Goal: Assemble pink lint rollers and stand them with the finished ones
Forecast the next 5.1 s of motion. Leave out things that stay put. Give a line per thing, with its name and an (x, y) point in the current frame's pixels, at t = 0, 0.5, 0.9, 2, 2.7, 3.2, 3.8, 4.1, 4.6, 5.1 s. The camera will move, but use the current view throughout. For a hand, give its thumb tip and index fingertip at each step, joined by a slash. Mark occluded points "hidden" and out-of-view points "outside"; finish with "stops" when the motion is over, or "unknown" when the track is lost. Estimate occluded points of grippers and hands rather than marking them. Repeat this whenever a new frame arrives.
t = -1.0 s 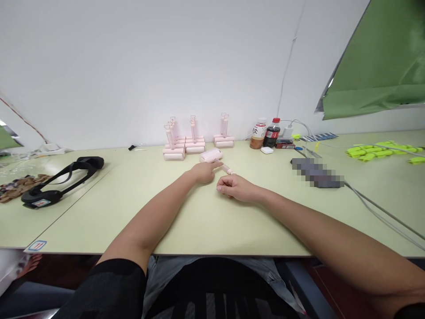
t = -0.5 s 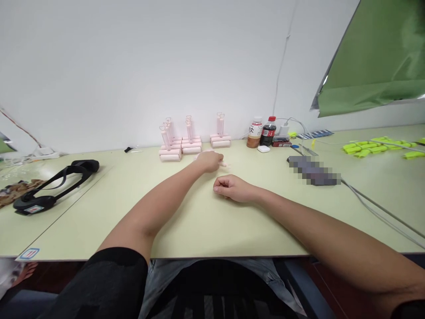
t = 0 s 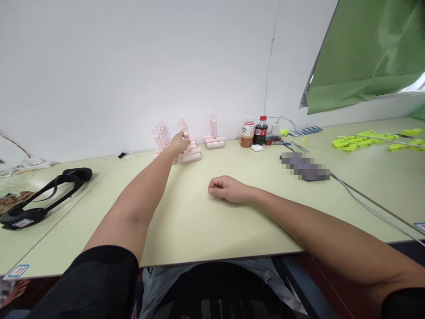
pink lint roller: (189, 150) (187, 143) (185, 142) (184, 150) stops
pink lint roller handle: (214, 130) (214, 130) (214, 130) (216, 131) (200, 165) (185, 169) (178, 166) (169, 163) (178, 166) (178, 166)
translucent roller cover: (216, 145) (216, 145) (216, 145) (215, 145) (210, 194) (205, 180) (214, 168) (210, 169) (218, 173) (230, 165)
white adhesive roll: hidden hidden hidden hidden (211, 193) (205, 180) (201, 167) (192, 166) (199, 172) (199, 173)
left hand: (190, 143)/(188, 138) (202, 157)/(200, 149) (195, 157)/(194, 149) (201, 180)/(203, 176) (213, 173)/(210, 163) (196, 161)/(195, 167) (194, 161)/(197, 164) (185, 158)/(186, 163) (189, 161)/(190, 167) (191, 161)/(191, 167)
right hand: (208, 193)/(212, 195) (208, 192)/(212, 195) (207, 193)/(211, 196) (210, 138)/(213, 127) (208, 168)/(199, 158) (205, 177)/(207, 164) (213, 164)/(213, 159) (216, 175)/(213, 162) (226, 175)/(217, 167) (229, 168)/(231, 159)

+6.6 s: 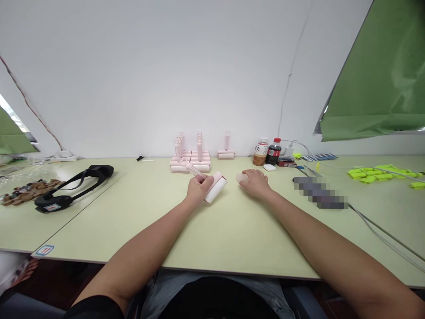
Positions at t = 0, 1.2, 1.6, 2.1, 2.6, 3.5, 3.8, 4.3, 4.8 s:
pink lint roller handle: (199, 175) (202, 176) (204, 177) (201, 177) (208, 179) hidden hidden (198, 187) hidden
white adhesive roll: (216, 190) (217, 192) (219, 195) (219, 188) (230, 180) (224, 188) (224, 191) (224, 193) (226, 190)
left hand: (213, 177)/(212, 182) (215, 180)/(214, 184) (217, 183)/(216, 187) (208, 171)/(214, 180) (216, 180)/(212, 191) (225, 194)/(220, 189) (225, 200)/(219, 191) (226, 202)/(222, 192) (223, 196)/(220, 194)
right hand: (242, 181)/(242, 174) (242, 180)/(241, 175) (241, 179)/(241, 174) (220, 188)/(215, 181) (224, 185)/(226, 176) (223, 195)/(219, 187) (219, 199)/(218, 189) (222, 201)/(219, 192) (222, 197)/(220, 191)

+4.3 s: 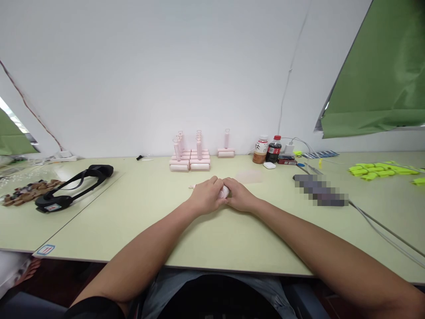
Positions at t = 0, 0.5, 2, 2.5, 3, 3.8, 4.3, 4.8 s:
pink lint roller handle: (198, 186) hidden hidden (204, 181) (207, 181) stops
left hand: (226, 201)/(222, 191) (223, 194)/(220, 192) (222, 197)/(217, 193) (213, 201)/(214, 191) (210, 201)/(216, 197) (213, 197)/(215, 191) stops

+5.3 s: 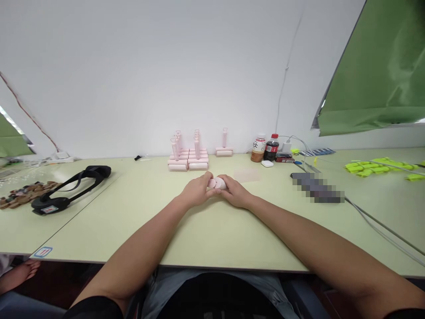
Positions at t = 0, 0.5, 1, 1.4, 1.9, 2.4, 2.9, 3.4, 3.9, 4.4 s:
pink lint roller handle: (211, 184) (207, 186) (203, 191) (188, 186) stops
pink round end cap: hidden (219, 174) (225, 170) (218, 179) (215, 182) hidden hidden hidden hidden (211, 186)
left hand: (221, 191)/(212, 184) (216, 186)/(212, 185) (223, 199)/(217, 196) (217, 196)/(209, 195) (211, 189)/(216, 179) (216, 190)/(220, 187) (214, 193)/(220, 187) (214, 192)/(220, 187) (213, 193)/(219, 187) (213, 188)/(218, 183)
right hand: (217, 191)/(215, 181) (217, 185)/(217, 176) (220, 181)/(222, 174) (218, 188)/(216, 176) (221, 192)/(215, 181) (221, 196)/(214, 184) (220, 195)/(214, 185) stops

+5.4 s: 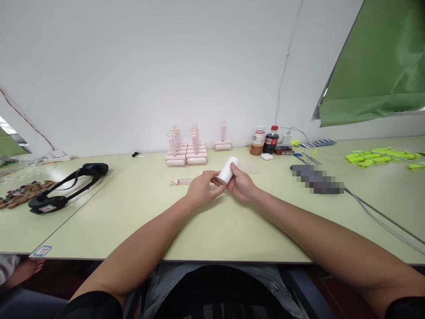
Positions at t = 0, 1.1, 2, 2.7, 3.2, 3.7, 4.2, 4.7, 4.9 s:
translucent roller cover: (248, 168) (248, 168) (248, 168) (248, 168) (248, 168) (241, 171) stops
white adhesive roll: (228, 171) (227, 171) (227, 169) (248, 152) (255, 156) (260, 159) (258, 161) (256, 163) (256, 163)
left hand: (224, 187)/(221, 176) (220, 186)/(220, 174) (216, 184)/(216, 172) (216, 182)/(213, 174) (216, 181)/(213, 174) (216, 182)/(213, 175) (217, 182)/(214, 176) (220, 189)/(219, 183) (219, 181)/(216, 178)
right hand: (231, 163)/(225, 166) (230, 164)/(222, 167) (230, 163)/(225, 168) (243, 152)/(249, 150) unknown

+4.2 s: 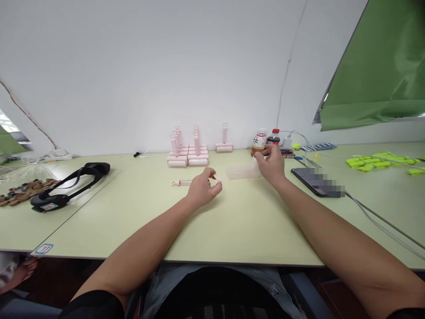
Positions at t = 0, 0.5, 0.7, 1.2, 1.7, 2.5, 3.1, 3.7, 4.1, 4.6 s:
pink round end cap: hidden (223, 183) (223, 179) (219, 184) (223, 179) (227, 189) (225, 196) (224, 197) (225, 197) (232, 189)
right hand: (255, 154)/(261, 149) (218, 182)/(225, 189) (218, 179)/(224, 186) (214, 184)/(218, 189) (220, 176)/(226, 178) (226, 191)/(228, 191) (221, 198)/(225, 193) (221, 196)/(225, 195) (224, 195)/(227, 195) (233, 186)/(234, 187)

